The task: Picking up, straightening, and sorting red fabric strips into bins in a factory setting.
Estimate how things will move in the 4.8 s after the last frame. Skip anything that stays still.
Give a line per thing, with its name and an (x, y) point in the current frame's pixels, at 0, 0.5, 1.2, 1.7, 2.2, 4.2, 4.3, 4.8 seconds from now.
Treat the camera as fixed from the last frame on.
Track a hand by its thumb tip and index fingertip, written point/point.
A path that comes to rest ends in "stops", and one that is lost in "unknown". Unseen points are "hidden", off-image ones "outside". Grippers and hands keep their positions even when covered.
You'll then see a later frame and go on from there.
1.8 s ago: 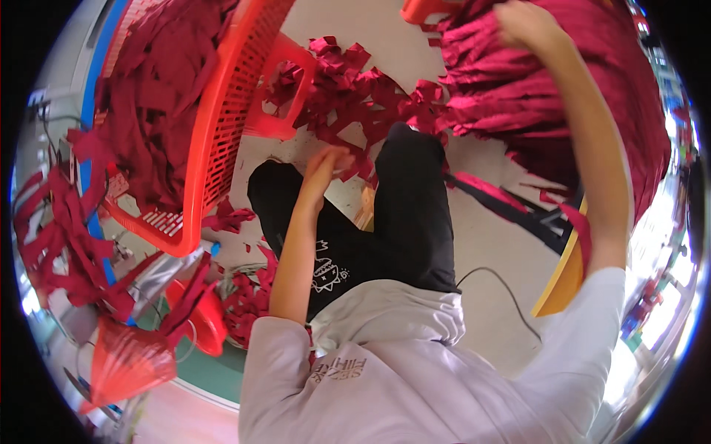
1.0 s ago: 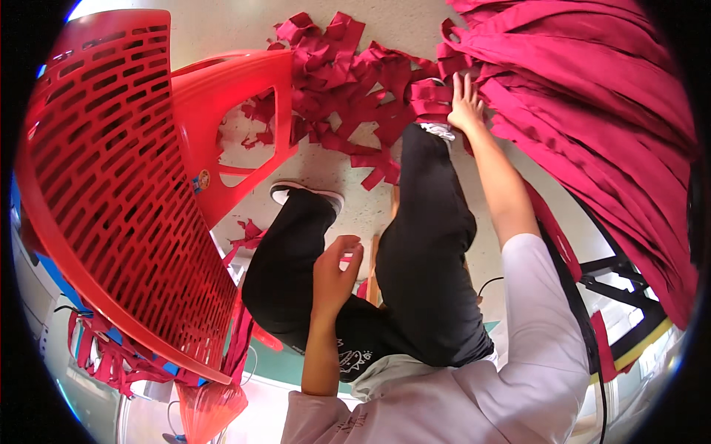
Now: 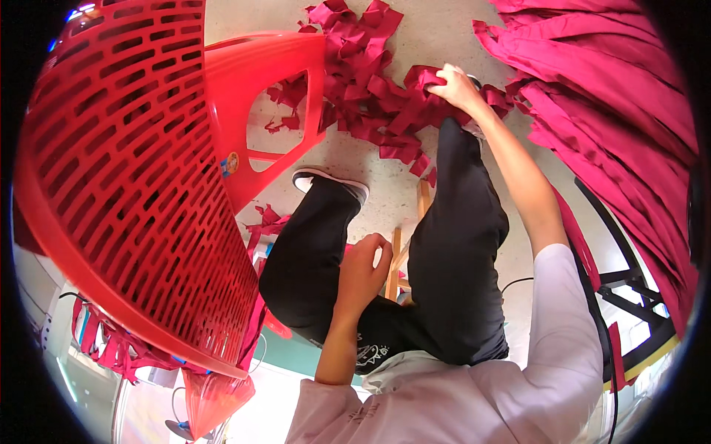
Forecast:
tangled bunch of red fabric strips: (375, 89) (361, 92) hidden hidden hidden hidden hidden hidden
long red fabric strip: hidden hidden hidden hidden hidden (322, 442) (317, 443) (170, 373)
left hand: (388, 249)/(385, 249) (402, 255)/(395, 247) (362, 207)/(366, 202) (364, 204)/(370, 203) (359, 270)/(364, 262) (399, 399)/(410, 387) (390, 400)/(402, 388) (232, 400)/(237, 392)
right hand: (430, 89)/(435, 80) (370, 94)/(353, 88) unknown

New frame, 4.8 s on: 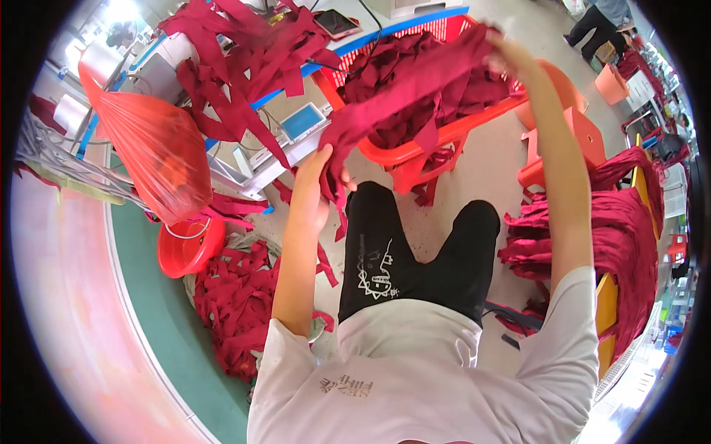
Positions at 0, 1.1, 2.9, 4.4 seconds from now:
long red fabric strip: (400, 94) (347, 146) (193, 77) (389, 224)
long red fabric strip: hidden (519, 158) (217, 61) (448, 151)
left hand: (322, 151)/(336, 159) (336, 121)/(348, 130) (94, 114)/(113, 62) (396, 237)/(368, 200)
right hand: (480, 33)/(476, 38) (557, 120)/(537, 102) (317, 95)/(309, 81) (413, 244)/(411, 231)

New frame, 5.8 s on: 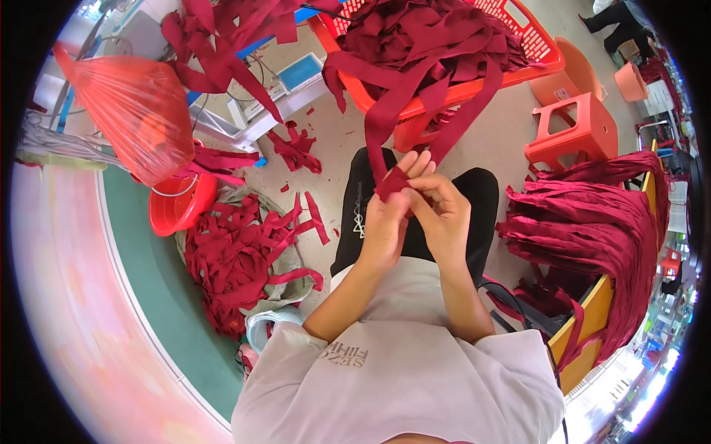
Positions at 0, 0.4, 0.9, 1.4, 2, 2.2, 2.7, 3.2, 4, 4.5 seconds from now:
long red fabric strip: (392, 183) (368, 201) (411, 204) (335, 11) (411, 94) (438, 187) (376, 233) (412, 223) (407, 225) (324, 219)
long red fabric strip: (464, 120) (449, 142) (417, 201) (343, 2) (418, 86) (417, 141) (384, 191) (402, 192) (413, 199) (443, 197)
long red fabric strip: hidden hidden hidden hidden hidden hidden (376, 80) (376, 80) (366, 141) (387, 183)
left hand: (394, 181)/(413, 154) (330, 170)/(363, 185) (208, 197)/(221, 230) (96, 249)/(106, 263) (117, 298)/(119, 303) (113, 312)/(112, 309) (157, 266)/(159, 274) (351, 220)/(356, 238) (318, 164)/(364, 158) (364, 169)/(375, 170)
right hand: (409, 194)/(410, 187) (391, 231)/(397, 175) (529, 134)/(536, 138) outside unknown

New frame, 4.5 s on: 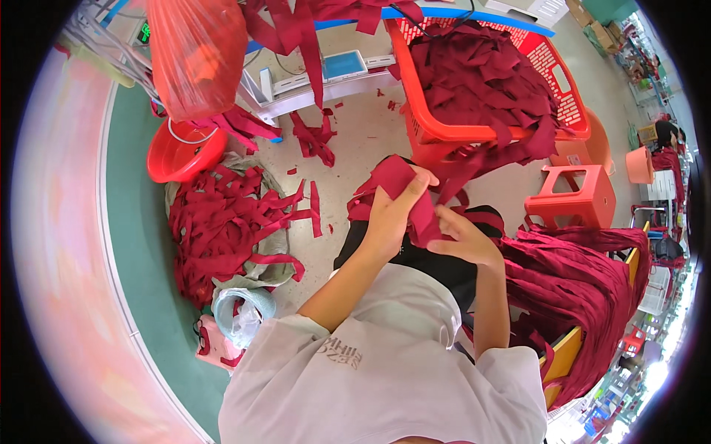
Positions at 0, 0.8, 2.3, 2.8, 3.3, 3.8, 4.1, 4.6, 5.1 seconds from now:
long red fabric strip: (364, 209) (355, 210) (382, 221) (344, 218) (430, 223) (450, 224) (455, 224) (415, 217) (400, 218)
long red fabric strip: (480, 219) hidden (400, 209) (355, 208) (441, 214) (461, 214) (467, 214) (415, 201) (402, 198)
long red fabric strip: (409, 194) (428, 173) (320, 248) (306, 215) (316, 196) (342, 195) (350, 198) (408, 223) (395, 237)
left hand: (420, 173)/(425, 178) (389, 179)/(411, 188) (111, 237)/(116, 252) (143, 186)/(152, 206) (327, 169)/(343, 165) (348, 170)/(376, 182) (345, 171)/(378, 180) (272, 148)/(291, 157) (155, 180)/(168, 177)
right hand: (430, 245)/(423, 224) (435, 193)/(423, 177) (558, 234)/(553, 232) (425, 215)/(429, 204) (361, 240)/(368, 232) (382, 222)/(388, 220) (391, 218)/(394, 218) (528, 236)/(524, 233) (553, 232)/(554, 226)

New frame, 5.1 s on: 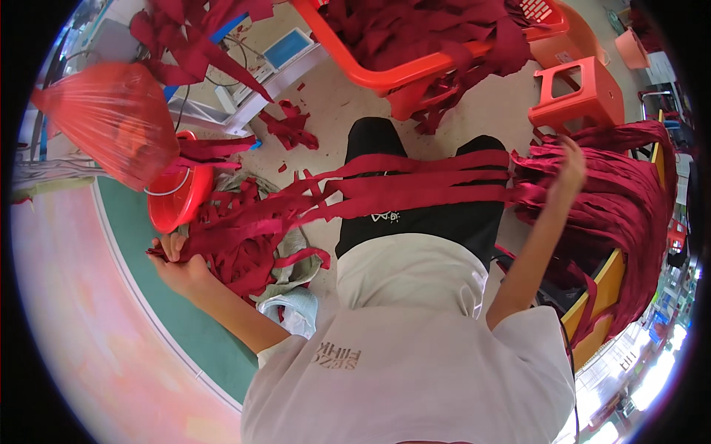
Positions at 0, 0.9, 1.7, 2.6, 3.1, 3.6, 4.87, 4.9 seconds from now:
long red fabric strip: (389, 183) (341, 199) hidden (492, 185) (481, 179) (341, 191) (330, 197) (331, 196)
long red fabric strip: (383, 162) hidden hidden (501, 167) (481, 160) (348, 166) (335, 171) (336, 170)
long red fabric strip: (394, 202) (335, 220) hidden (499, 203) (486, 197) (339, 207) (329, 212) (330, 211)
long red fabric strip: hidden (399, 153) (428, 194) (396, 157) (395, 168) (425, 156) (437, 173) (428, 177)
left hand: (147, 248)/(154, 241) (351, 158)/(405, 165) (353, 149)/(369, 158) (355, 155)/(374, 172) (350, 139)/(397, 136) (409, 161)/(410, 150) (379, 146)/(411, 157) (374, 143)/(409, 156)
right hand: (566, 148)/(566, 139) (441, 200)/(430, 193) (490, 206)/(495, 181) (408, 149)/(402, 144) (411, 169)/(406, 170) (446, 155)/(440, 140) (435, 174)/(439, 147) (423, 182)/(431, 148)

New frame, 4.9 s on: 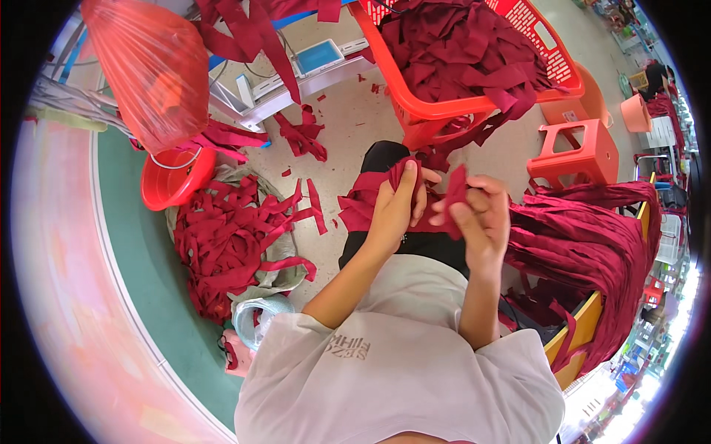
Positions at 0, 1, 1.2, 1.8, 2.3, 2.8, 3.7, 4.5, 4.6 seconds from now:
long red fabric strip: (359, 205) (487, 210) (482, 208) (398, 207) (387, 216) (431, 214) (391, 216) (395, 204) (396, 206)
long red fabric strip: (369, 182) (490, 195) (406, 181) (403, 179) (395, 206) (433, 204) (393, 202) (399, 185) (401, 187)
long red fabric strip: (355, 220) (488, 225) (487, 223) (395, 224) (390, 225) (440, 224) (382, 233) (387, 220) (387, 221)
long red fabric strip: (453, 202) (415, 198) (386, 206) (441, 248) (391, 220) (430, 215) (390, 222) (399, 210) (400, 212)
long red fabric strip: hidden hidden hidden hidden (498, 101) (499, 105) (573, 143) (478, 187) (478, 222)
left hand: (411, 164)/(436, 182) (387, 159)/(418, 175) (308, 136)/(321, 164) (127, 232)/(132, 244) (124, 216)/(129, 230) (348, 186)/(355, 206) (450, 189)/(466, 221) (498, 213)/(499, 219) (495, 243)/(493, 245)
right hand: (452, 205)/(462, 177) (409, 221)/(429, 188) (429, 234)/(431, 205) (615, 231)/(612, 225) (574, 208)/(576, 200) (500, 123)/(498, 124) (629, 238)/(627, 176) (540, 234)/(532, 227) (513, 223)/(496, 220)

